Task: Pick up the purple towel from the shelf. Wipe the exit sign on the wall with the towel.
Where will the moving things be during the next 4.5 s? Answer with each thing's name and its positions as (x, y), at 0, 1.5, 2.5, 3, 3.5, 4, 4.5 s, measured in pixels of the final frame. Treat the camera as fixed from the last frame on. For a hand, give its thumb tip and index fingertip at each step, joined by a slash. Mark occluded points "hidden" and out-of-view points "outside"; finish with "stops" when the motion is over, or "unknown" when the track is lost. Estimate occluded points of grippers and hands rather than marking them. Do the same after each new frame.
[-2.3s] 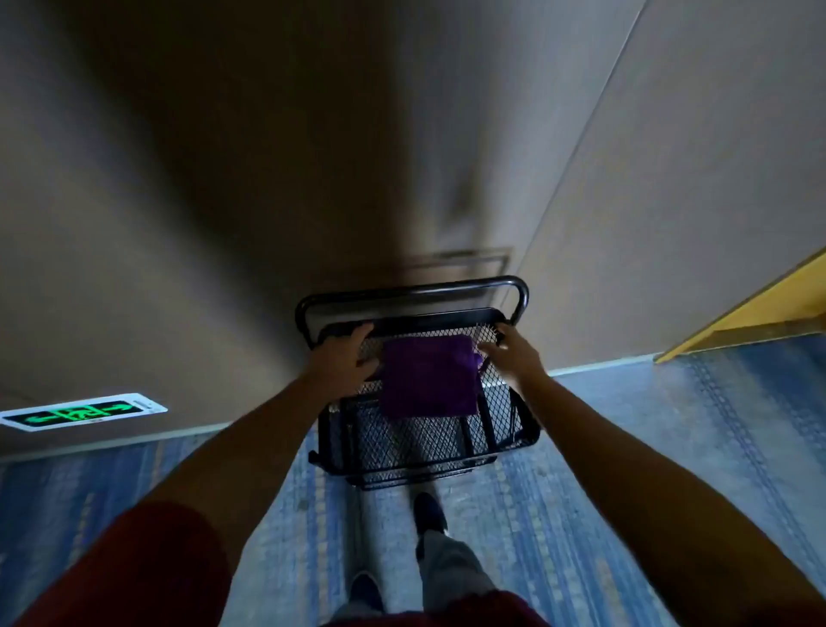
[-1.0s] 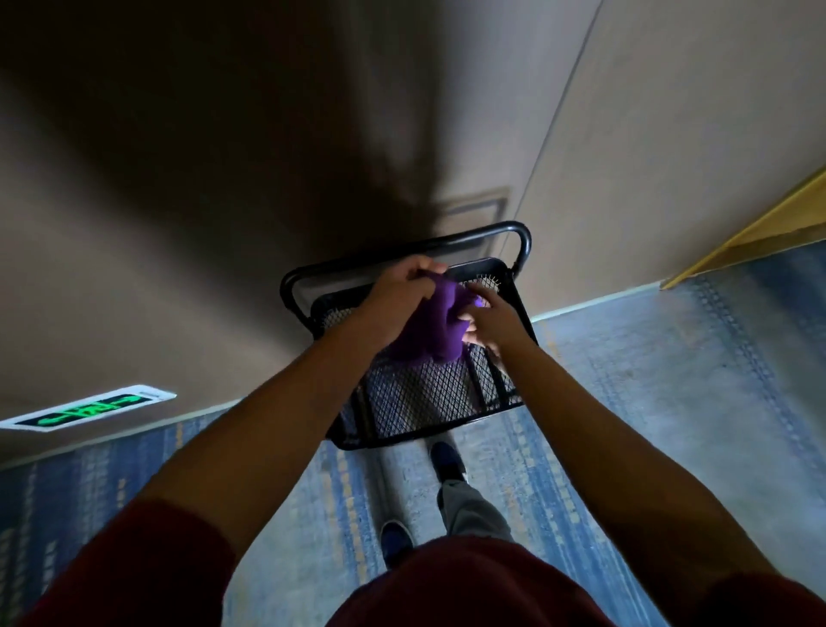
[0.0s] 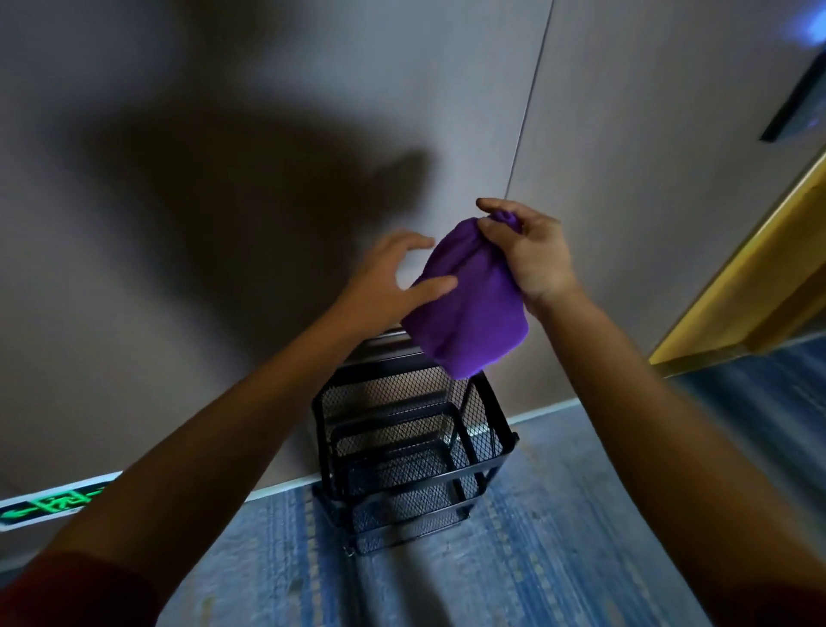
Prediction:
purple towel: (471, 297) (325, 336) outside outside outside outside outside
left hand: (449, 282)/(431, 250) (280, 333)/(248, 289) outside outside outside outside outside
right hand: (481, 226)/(478, 208) (327, 256)/(311, 223) outside outside outside outside outside

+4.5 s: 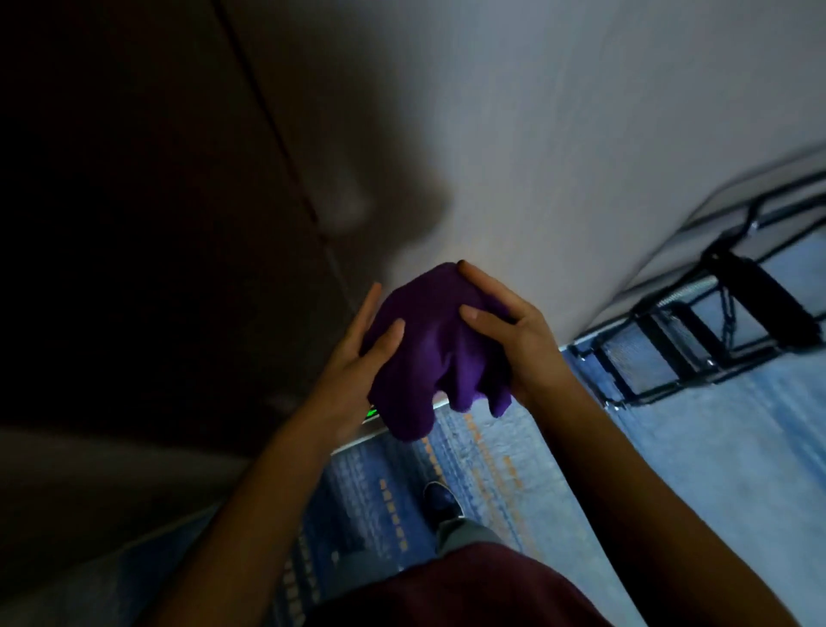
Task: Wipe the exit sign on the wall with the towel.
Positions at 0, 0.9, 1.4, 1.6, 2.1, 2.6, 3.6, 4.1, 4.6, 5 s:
purple towel: (435, 349) (447, 478) (433, 458) (423, 446) (403, 426) (408, 445) (439, 420) (433, 391) (428, 393) (406, 403)
left hand: (406, 327)/(386, 284) (440, 448)/(464, 417) (424, 445)/(441, 427) (415, 436)/(429, 421) (399, 420)/(412, 408) (399, 438)/(412, 431) (409, 409)/(426, 399) (416, 373)/(432, 359) stops
right hand: (458, 315)/(458, 270) (459, 466)/(493, 436) (447, 452)/(462, 437) (436, 441)/(447, 426) (417, 420)/(431, 407) (427, 439)/(458, 434) (451, 417)/(464, 413) (440, 384)/(455, 377) (422, 385)/(437, 377) (394, 398)/(410, 387)

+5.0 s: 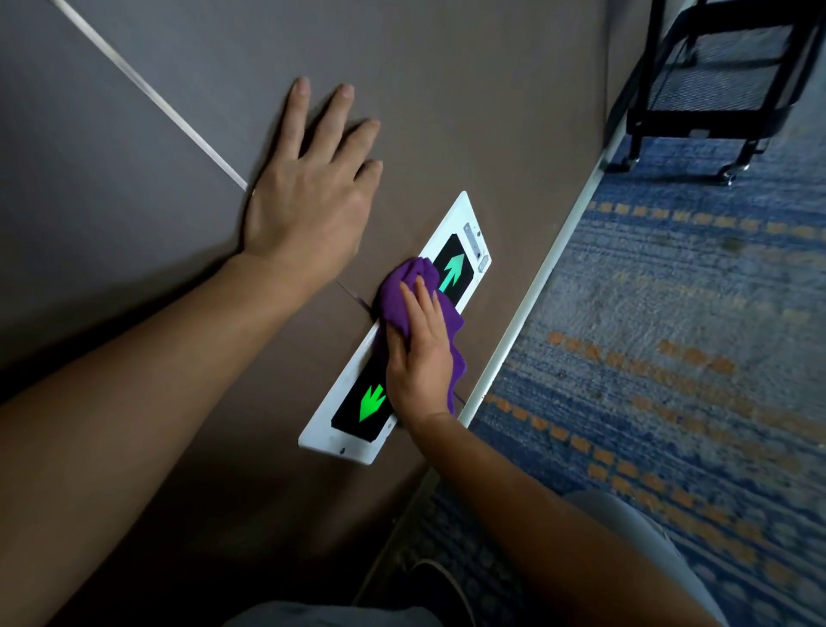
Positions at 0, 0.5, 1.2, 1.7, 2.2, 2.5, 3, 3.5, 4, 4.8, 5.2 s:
purple towel: (419, 317) (474, 243) (478, 243) (434, 298) (395, 361) (410, 332) (411, 327) (381, 385) (358, 424) (361, 424) (344, 458)
left hand: (366, 190)/(369, 143) (368, 187)/(371, 152) (369, 196)/(379, 159) (352, 238)/(355, 211) (315, 295)/(332, 249) (363, 277)/(371, 241) (351, 274)/(350, 250) (282, 338)/(291, 292) (282, 326)/(288, 299) stops
right hand: (390, 323)/(405, 281) (456, 213)/(472, 187) (459, 207)/(470, 183) (408, 287)/(422, 257) (364, 357)/(381, 317) (385, 333)/(400, 296) (382, 324)/(399, 293) (359, 379)/(375, 340) (324, 427)/(343, 380) (326, 431)/(344, 388) (304, 468)/(314, 415)

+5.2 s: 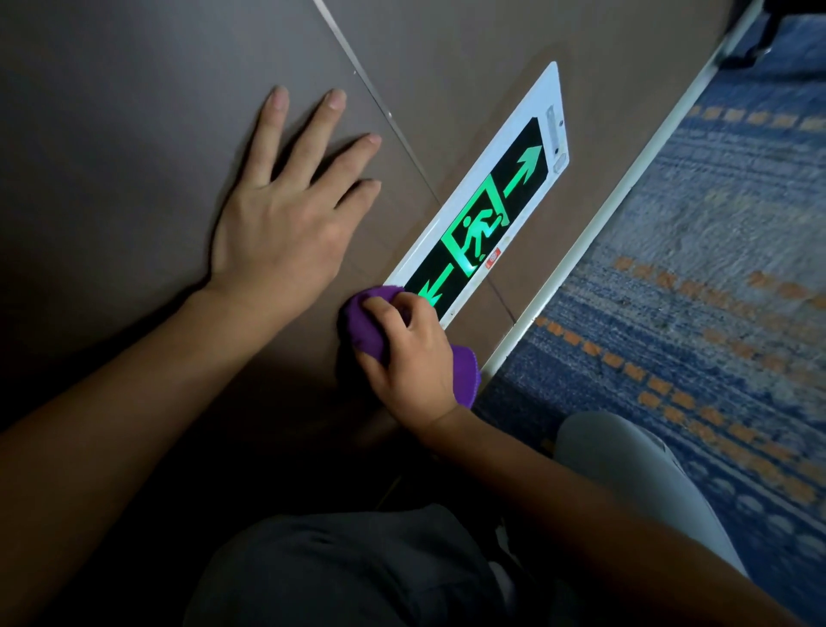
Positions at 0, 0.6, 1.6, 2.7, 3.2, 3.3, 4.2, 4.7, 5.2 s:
purple towel: (400, 343) (421, 372) (395, 347) (395, 356) (404, 360) (397, 359) (401, 376) (419, 393) (428, 375)
left hand: (346, 188)/(356, 169) (349, 188)/(353, 168) (351, 193)/(353, 175) (360, 201)/(359, 183) (366, 204)/(364, 196) (360, 215)/(364, 198) (373, 288)/(388, 242) (390, 263)/(405, 220) (402, 278)/(427, 223)
right hand: (361, 347)/(373, 299) (385, 372)/(396, 336) (361, 333)/(373, 296) (373, 335)/(386, 304) (377, 334)/(395, 301) (372, 340)/(395, 302) (359, 354)/(378, 322) (391, 356)/(409, 330) (406, 340)/(427, 314)

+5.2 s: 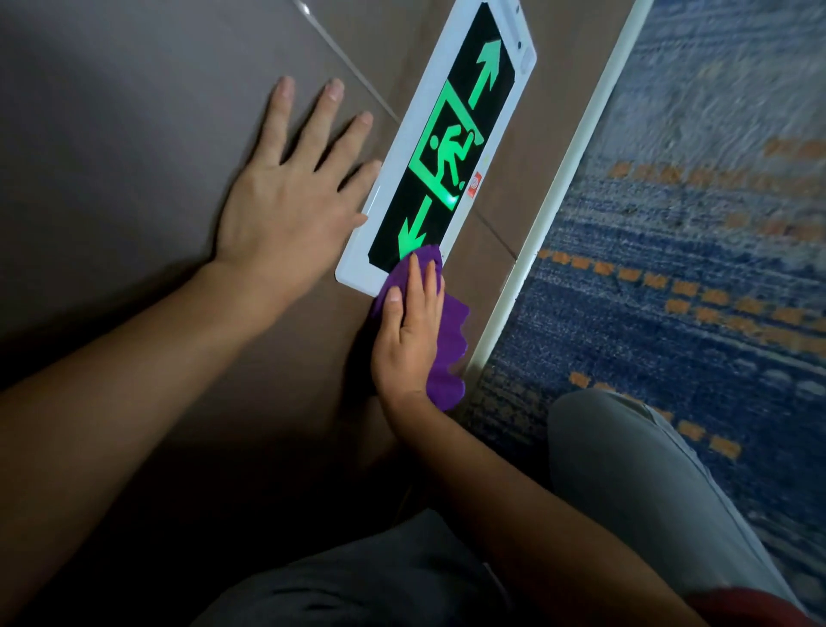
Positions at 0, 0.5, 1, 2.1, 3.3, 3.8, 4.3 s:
purple towel: (430, 323) (435, 316) (416, 350) (476, 260) (491, 222) (503, 219) (494, 235)
left hand: (371, 212)/(386, 143) (371, 213)/(381, 141) (374, 223)/(381, 144) (408, 178)/(416, 102) (415, 149)/(422, 42) (417, 145)/(405, 27) (425, 146)/(406, 8)
right hand: (397, 290)/(415, 259) (401, 290)/(418, 254) (376, 323)/(397, 285) (446, 211)/(469, 186) (460, 181)/(479, 151) (468, 173)/(487, 143) (456, 197)/(471, 163)

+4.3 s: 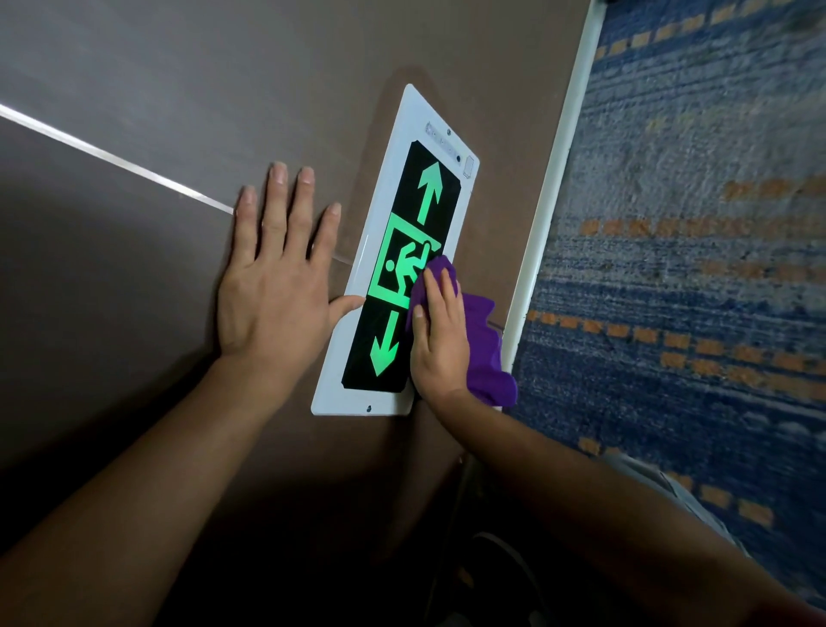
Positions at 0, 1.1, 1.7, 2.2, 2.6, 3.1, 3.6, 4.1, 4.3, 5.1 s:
purple towel: (465, 332) (479, 176) (494, 212) (475, 176) (470, 298) (408, 391) (416, 420) (427, 432) (382, 451) (370, 396)
left hand: (372, 288)/(333, 185) (366, 286)/(330, 185) (376, 279)/(344, 178) (375, 278)/(344, 178) (369, 273)/(345, 186) (303, 285)/(324, 237) (335, 330)/(323, 243) (305, 363)/(279, 262) (305, 361)/(278, 261) (341, 371)/(359, 336)
right hand: (421, 304)/(431, 269) (430, 142)/(439, 110) (469, 178)/(479, 154) (433, 141)/(437, 109) (437, 262)/(450, 231) (358, 391)/(367, 339) (368, 410)/(380, 364) (393, 396)/(418, 364) (346, 429)/(387, 387) (369, 327)/(377, 288)

